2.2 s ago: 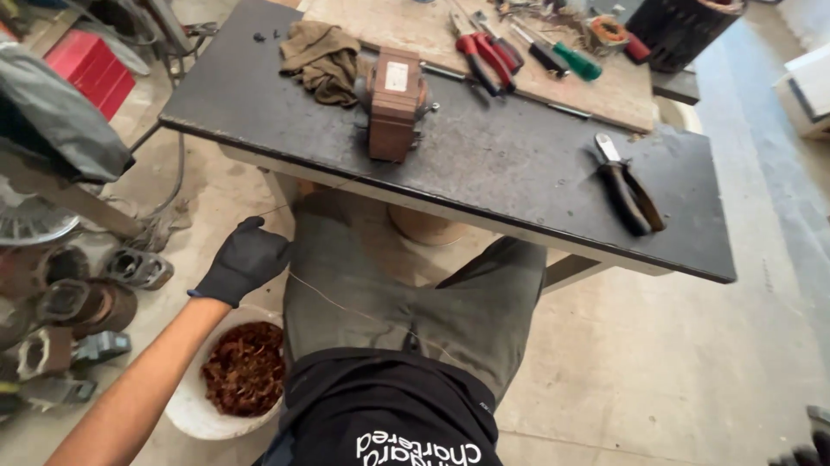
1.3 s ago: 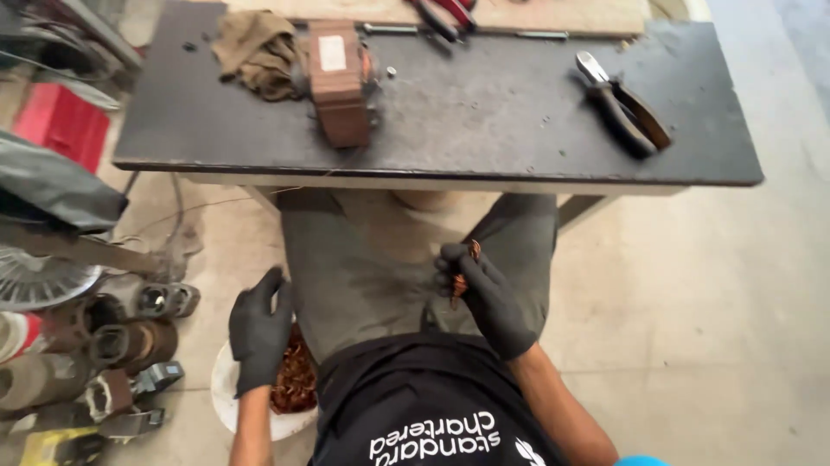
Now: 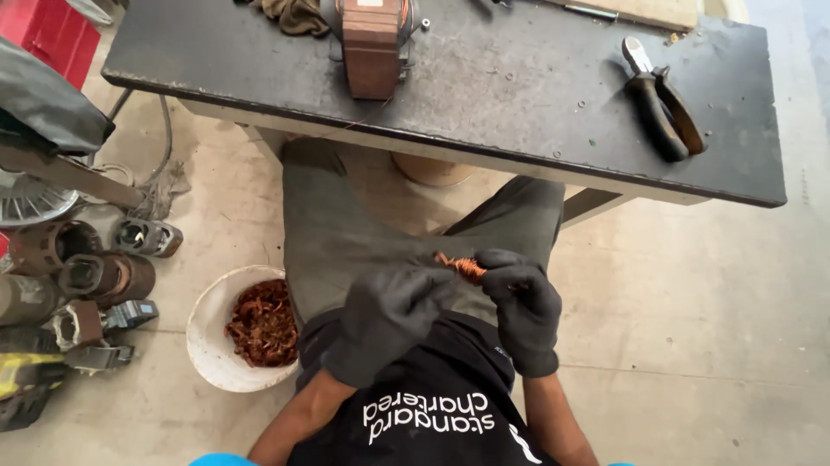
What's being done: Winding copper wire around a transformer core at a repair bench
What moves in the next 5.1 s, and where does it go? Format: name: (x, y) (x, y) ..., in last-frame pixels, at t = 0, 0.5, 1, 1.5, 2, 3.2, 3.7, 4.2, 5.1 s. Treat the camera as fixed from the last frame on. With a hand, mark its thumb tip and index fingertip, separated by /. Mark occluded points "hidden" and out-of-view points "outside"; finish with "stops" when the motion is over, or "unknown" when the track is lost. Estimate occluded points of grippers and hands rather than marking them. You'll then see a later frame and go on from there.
coiled copper wire bundle: (464, 267) (465, 294) (462, 283) (458, 292) (462, 300) (467, 285) (481, 314) (515, 272) (517, 238)
left hand: (449, 281)/(432, 298) (426, 299)/(437, 296) (426, 293)/(440, 285) (423, 278)/(439, 273) (418, 265)/(437, 264) (445, 311)/(449, 309) (434, 304)/(433, 302) (436, 345)/(450, 328) (437, 364)/(439, 354)
right hand: (480, 277)/(490, 276) (471, 288)/(482, 289) (473, 280)/(482, 283) (480, 283)/(491, 287) (470, 287)/(485, 284) (499, 291)/(500, 305) (510, 311)/(511, 315) (537, 286)/(542, 285) (532, 251)/(539, 245)

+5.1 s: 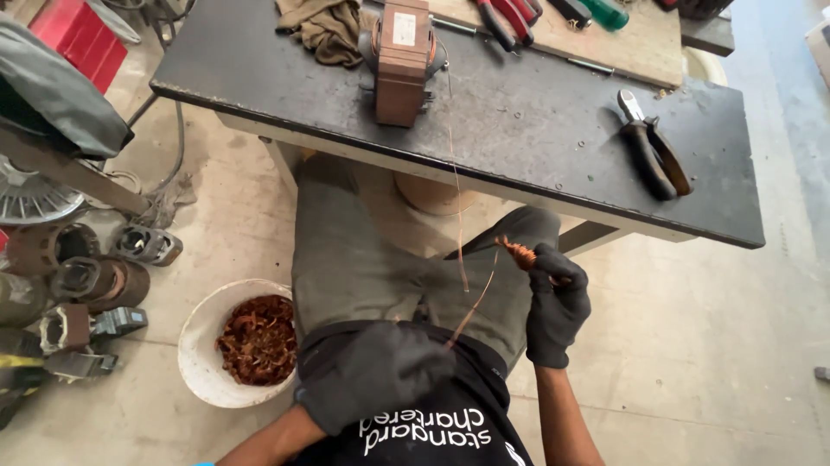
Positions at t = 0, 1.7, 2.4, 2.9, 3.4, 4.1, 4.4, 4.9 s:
coiled copper wire bundle: (524, 256) (555, 353) (522, 309) (450, 298) (448, 315) (443, 308) (463, 309) (473, 324)
left hand: (447, 369)/(448, 360) (245, 228)/(293, 216) (271, 237)/(248, 229) (459, 317)/(450, 259) (444, 317)/(463, 296) (449, 316)/(456, 309) (449, 318)/(461, 288) (430, 309)/(430, 303)
right hand: (538, 269)/(544, 264) (544, 324)/(550, 317) (543, 302)/(530, 282) (472, 300)/(456, 293) (518, 369)/(485, 381) (464, 333)/(460, 321) (482, 327)/(472, 339) (472, 336)/(459, 320)

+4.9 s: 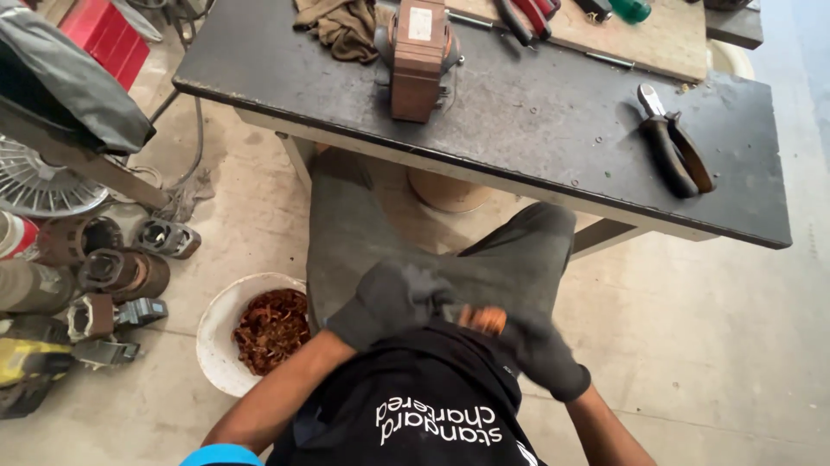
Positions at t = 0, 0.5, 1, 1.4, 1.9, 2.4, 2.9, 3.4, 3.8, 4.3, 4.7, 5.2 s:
coiled copper wire bundle: (484, 318) (489, 280) (459, 335) (457, 343) (494, 353) (509, 266) (462, 332) (464, 339) (483, 262) (518, 164) (546, 56) (520, 94)
left hand: (440, 303)/(441, 297) (444, 321)/(438, 316) (453, 311)/(454, 311) (468, 322)/(472, 302) (466, 321)/(461, 306) (454, 305)/(481, 284) (449, 312)/(454, 309) (467, 302)/(472, 280) (440, 211)/(476, 130) (496, 91)/(504, 96) (494, 78)/(506, 76) (496, 70)/(517, 55)
right hand: (483, 331)/(470, 315) (504, 316)/(499, 294) (491, 337)/(479, 325) (495, 343)/(478, 333) (504, 348)/(494, 349) (525, 304)/(526, 296) (504, 346)/(499, 335) (494, 341)/(492, 327) (524, 263)/(521, 258) (543, 165)/(534, 153) (558, 75)/(555, 73) (549, 106)/(534, 97)

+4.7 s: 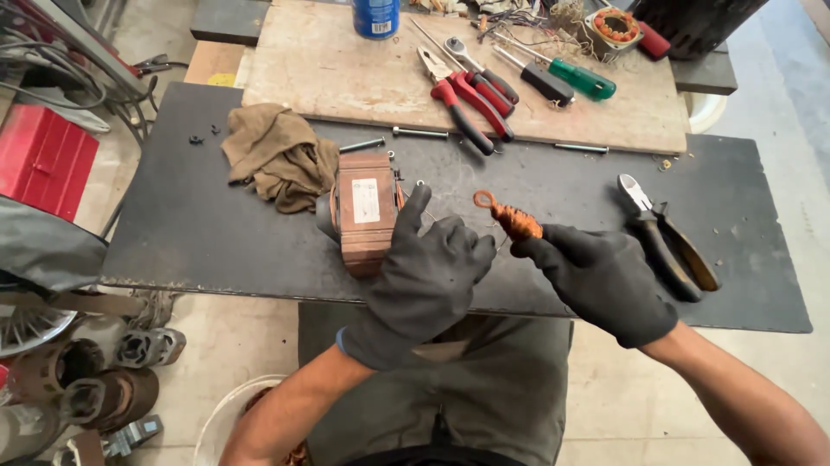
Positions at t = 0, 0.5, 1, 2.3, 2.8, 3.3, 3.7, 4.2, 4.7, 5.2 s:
coiled copper wire bundle: (515, 221) (486, 253) (457, 255) (438, 175) (424, 205) (431, 202) (438, 198) (447, 193) stops
brown laminated transformer core: (367, 212) (367, 212) (367, 212) (367, 212) (376, 214) (377, 212) (378, 214) (383, 212) stops
left hand: (460, 264)/(473, 256) (461, 236)/(482, 225) (440, 239)/(441, 191) (313, 272)/(307, 249) (315, 260)/(306, 234) (324, 269)/(302, 216) (303, 270)/(288, 222) (312, 238)/(300, 210) (344, 241)/(335, 212) (283, 210)/(281, 190)
right hand: (532, 246)/(528, 237) (527, 269)/(508, 254) (524, 221)/(465, 219) (448, 184)/(445, 166) (442, 207)/(439, 176) (429, 212)/(432, 170) (423, 188)/(422, 174) (394, 191)/(404, 185) (403, 205)/(407, 184) (392, 210)/(399, 197)

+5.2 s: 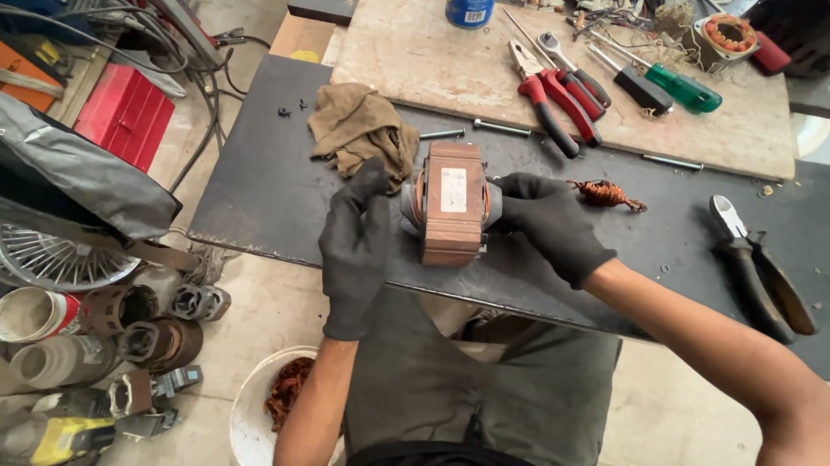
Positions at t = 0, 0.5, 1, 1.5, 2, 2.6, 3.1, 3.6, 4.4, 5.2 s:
left hand: (379, 193)/(379, 172) (394, 218)/(392, 199) (414, 226)/(415, 205) (371, 187)/(371, 176) (412, 200)/(404, 172) (427, 240)/(428, 222) (388, 194)/(384, 170) (411, 234)/(408, 198) (399, 192)/(396, 161) (386, 180)/(395, 165)
right hand: (475, 205)/(481, 193) (478, 199)/(482, 195) (497, 203)/(498, 176) (481, 192)/(481, 181) (463, 211)/(468, 210) (507, 198)/(504, 187) (472, 202)/(477, 194) (505, 186)/(488, 189) (468, 194)/(474, 181) (485, 185)/(483, 181)

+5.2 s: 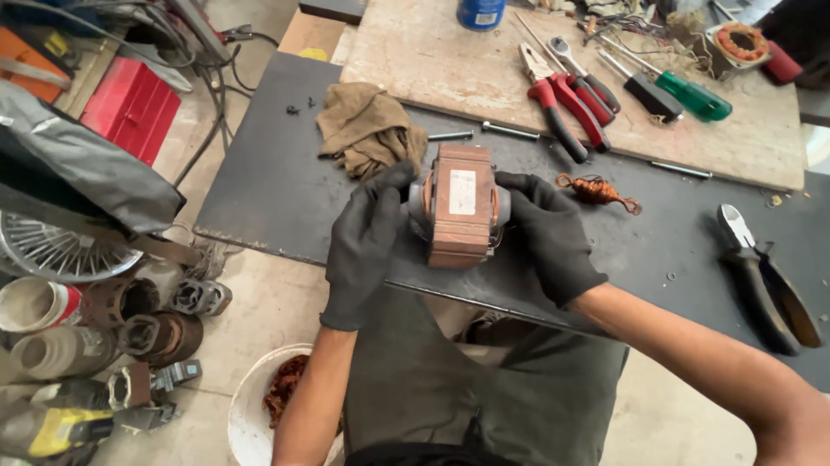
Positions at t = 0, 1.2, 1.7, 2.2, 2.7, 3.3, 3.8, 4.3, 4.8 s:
left hand: (395, 179)/(404, 163) (421, 221)/(421, 207) (398, 195)/(400, 181) (413, 216)/(401, 197) (425, 235)/(422, 225) (426, 220)/(425, 186) (431, 244)/(442, 222) (417, 234)/(418, 215) (435, 223)/(439, 208)
right hand: (494, 186)/(492, 182) (504, 211)/(508, 182) (480, 208)/(483, 194) (474, 218)/(479, 197) (494, 198)/(490, 194) (515, 214)/(507, 182) (489, 229)/(488, 181) (486, 222)/(486, 178) (512, 211)/(509, 156)

